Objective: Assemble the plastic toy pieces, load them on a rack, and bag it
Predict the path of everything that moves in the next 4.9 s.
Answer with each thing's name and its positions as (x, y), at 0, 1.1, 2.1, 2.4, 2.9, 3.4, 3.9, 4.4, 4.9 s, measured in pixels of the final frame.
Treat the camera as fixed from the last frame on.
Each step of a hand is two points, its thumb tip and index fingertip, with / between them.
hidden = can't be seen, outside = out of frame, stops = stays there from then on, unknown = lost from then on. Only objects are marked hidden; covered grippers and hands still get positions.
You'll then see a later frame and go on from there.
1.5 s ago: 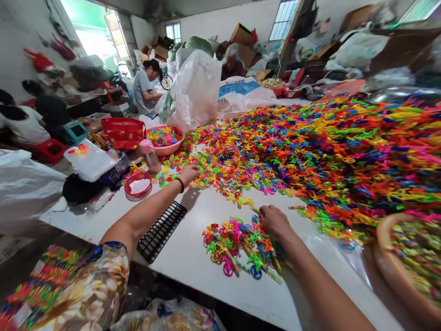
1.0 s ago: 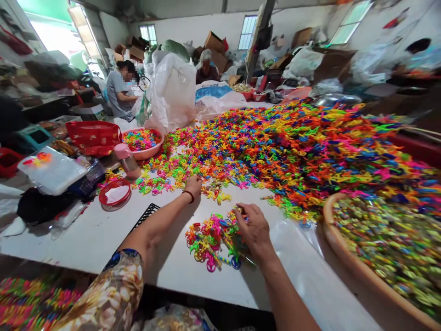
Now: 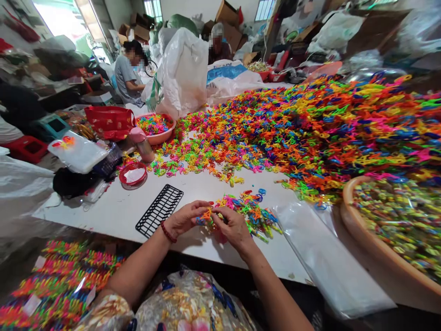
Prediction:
orange and blue plastic toy bicycle: (205, 216) (209, 214) (197, 192) hidden hidden hidden hidden hidden hidden
red and yellow plastic toy bicycle: hidden hidden hidden hidden hidden (195, 175) (188, 190) (190, 208) (186, 216)
left hand: (207, 210)/(210, 206) (210, 204)/(210, 203) (195, 189)/(197, 191) (207, 191)/(208, 192) (217, 176)/(218, 176) (195, 166)/(192, 170) (192, 192)/(188, 190) (187, 202)/(190, 204) (188, 206)/(187, 210)
right hand: (213, 214)/(208, 212) (215, 216)/(215, 215) (235, 204)/(233, 200) (242, 182)/(238, 178) (233, 176)/(231, 173) (233, 168)/(232, 167) (211, 196)/(213, 197) (202, 213)/(203, 210) (197, 219)/(198, 220)

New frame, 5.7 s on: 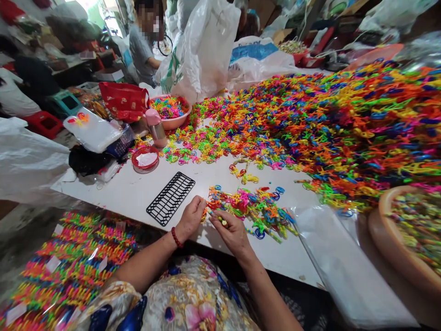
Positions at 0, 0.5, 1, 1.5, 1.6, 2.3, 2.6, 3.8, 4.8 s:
pink and yellow plastic toy bicycle: hidden hidden hidden (206, 175) (210, 184) (215, 210) (214, 214) (219, 212) hidden
left hand: (206, 201)/(204, 209) (215, 199)/(212, 208) (201, 162)/(202, 159) (206, 178)/(205, 173) (211, 186)/(209, 182) (222, 200)/(218, 204) (220, 198)/(216, 204) (220, 201)/(217, 207) (194, 162)/(189, 156)
right hand: (211, 217)/(209, 214) (215, 219)/(211, 220) (239, 217)/(235, 213) (222, 213)/(219, 209) (223, 211)/(219, 207) (226, 215)/(225, 212) (226, 218)/(223, 215) (224, 218)/(223, 212) (251, 214)/(250, 204)

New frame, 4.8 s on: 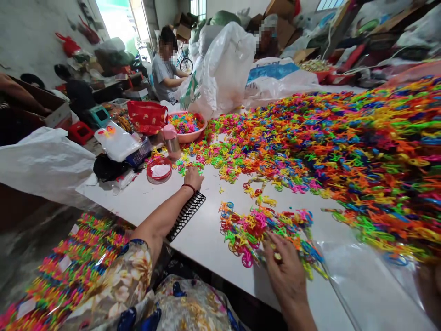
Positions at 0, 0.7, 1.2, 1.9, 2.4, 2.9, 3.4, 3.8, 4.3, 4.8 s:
green and red plastic toy bicycle: (191, 168) (224, 229) (228, 238) (223, 243) (226, 246) (223, 248) (227, 253) (230, 260) (228, 256) (235, 250)
left hand: (205, 177)/(200, 171) (222, 219)/(223, 221) (229, 232)/(225, 224) (225, 226)/(222, 231) (229, 232)/(224, 234) (226, 231)/(222, 237) (234, 239)/(226, 245) (236, 239)/(232, 249) (231, 240)/(226, 249) (226, 236)/(229, 223)
right hand: (265, 243)/(264, 231) (242, 242)/(237, 234) (235, 248)/(233, 240) (230, 246)/(229, 243) (232, 251)/(231, 246) (229, 258)/(225, 250) (233, 267)/(226, 264) (238, 265)/(234, 257) (232, 266)/(229, 265) (239, 259)/(237, 247)

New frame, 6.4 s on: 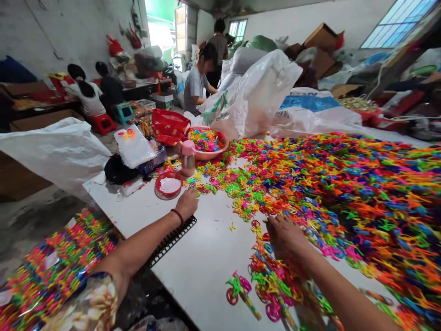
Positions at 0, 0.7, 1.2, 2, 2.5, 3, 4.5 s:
green and pink plastic toy bicycle: (196, 190) (212, 216) (212, 247) (217, 269) (207, 266) (214, 276) (230, 264)
yellow-green patterned stick: hidden (258, 233) (232, 288) (238, 282) (228, 277) (227, 288) (243, 275)
left hand: (196, 200)/(199, 196) (212, 220)/(209, 215) (211, 247)/(214, 241) (219, 260)/(213, 246) (206, 248)/(206, 256) (218, 264)/(214, 266) (209, 198)/(206, 197)

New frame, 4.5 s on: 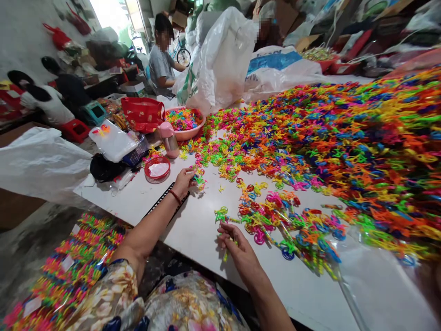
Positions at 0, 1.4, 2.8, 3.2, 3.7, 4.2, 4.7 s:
green toy bicycle with red wheel: (198, 184) (208, 222) (219, 236) (218, 236) (218, 238) (216, 239) (228, 238)
left hand: (196, 171)/(194, 171) (210, 209)/(210, 212) (219, 221)/(217, 228) (217, 220)/(216, 228) (218, 222)/(215, 231) (218, 225)/(213, 234) (210, 211)/(213, 207)
right hand: (223, 233)/(220, 225) (230, 233)/(225, 226) (224, 238)/(226, 233) (225, 238)/(223, 234) (222, 241)/(222, 235) (218, 247)/(215, 241) (256, 231)/(256, 221)

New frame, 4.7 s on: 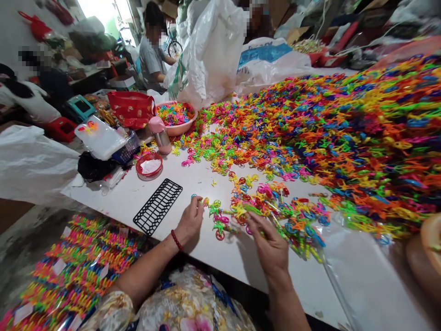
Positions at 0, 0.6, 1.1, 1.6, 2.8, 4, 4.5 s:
yellow toy bicycle with blue wheel: (200, 200) (196, 202) (205, 222) (211, 229) hidden hidden hidden
yellow-green patterned stick: hidden hidden hidden hidden (212, 185) (200, 167) (206, 163)
left hand: (202, 205)/(205, 200) (199, 198)/(197, 198) (207, 207)/(205, 216) (212, 212)/(210, 220) (213, 187)/(214, 187) (199, 168)/(203, 165) (206, 163)/(205, 163)
right hand: (246, 221)/(246, 212) (232, 225)/(227, 225) (219, 227)/(219, 225) (218, 230)/(219, 225) (260, 224)/(258, 213) (254, 167)/(252, 169) (209, 163)/(206, 162)

